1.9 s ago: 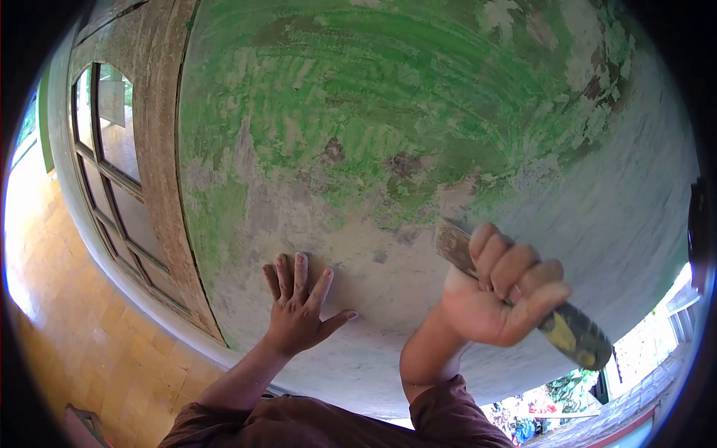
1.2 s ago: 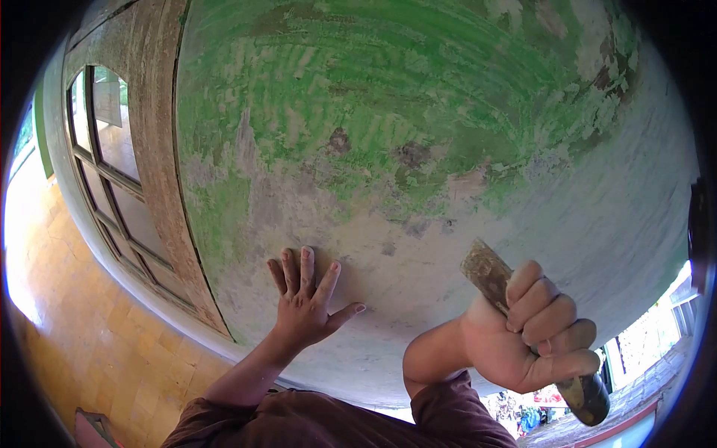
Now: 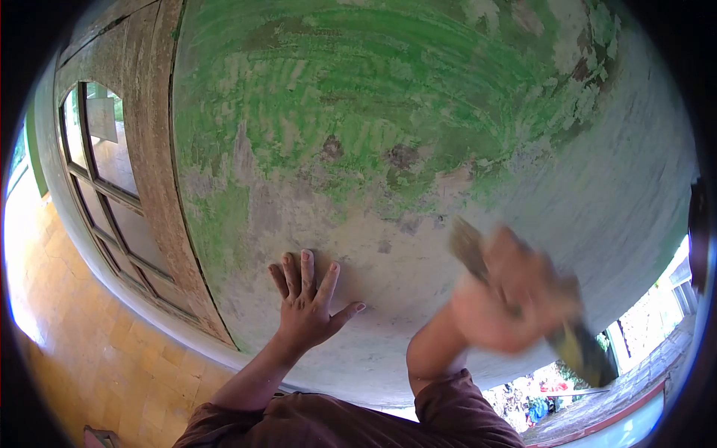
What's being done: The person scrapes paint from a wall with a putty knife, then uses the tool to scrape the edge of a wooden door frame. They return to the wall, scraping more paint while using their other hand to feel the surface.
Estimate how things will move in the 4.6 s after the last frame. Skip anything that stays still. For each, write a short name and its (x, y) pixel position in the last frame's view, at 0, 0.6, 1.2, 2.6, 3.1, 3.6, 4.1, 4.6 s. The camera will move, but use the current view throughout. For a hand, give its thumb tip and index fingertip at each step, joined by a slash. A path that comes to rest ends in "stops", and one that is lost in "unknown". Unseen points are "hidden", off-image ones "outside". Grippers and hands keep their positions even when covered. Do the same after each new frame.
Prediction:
putty knife with black and yellow handle: (532, 305) (523, 279) (517, 280) (529, 287) (540, 297) (542, 308) (555, 321) (556, 314)
right hand: (563, 306)/(525, 306) (565, 286)/(523, 287) (555, 288)/(517, 289) (573, 300)/(533, 299) (581, 297)/(544, 299) (567, 296)/(536, 293) (582, 305)/(549, 308) (576, 292)/(544, 288)

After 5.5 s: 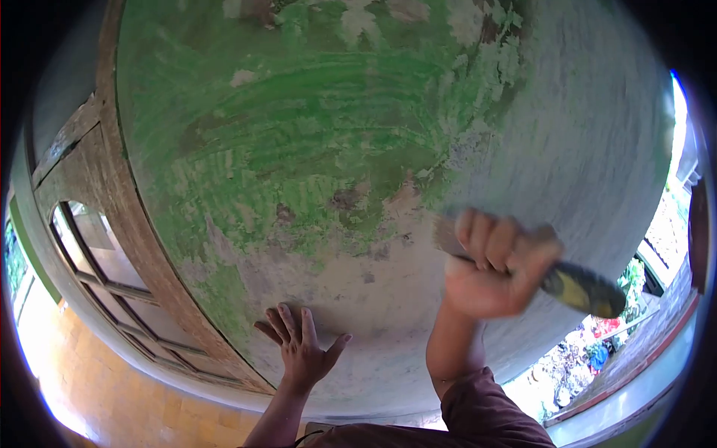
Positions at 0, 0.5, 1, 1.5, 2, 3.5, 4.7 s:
putty knife with black and yellow handle: (527, 267) (521, 271) (469, 330) (450, 339) (448, 315) (282, 405) (146, 302)
left hand: (345, 336)/(305, 307) (337, 340)/(307, 310) (337, 341)/(310, 310) (337, 341)/(309, 311) (337, 341)/(309, 310) (289, 412)/(290, 405) (99, 302)/(122, 311)
right hand: (559, 259)/(526, 267) (569, 268)/(532, 278) (499, 296)/(444, 303) (489, 315)/(436, 320) (499, 305)/(446, 314) (299, 426)/(302, 416) unknown

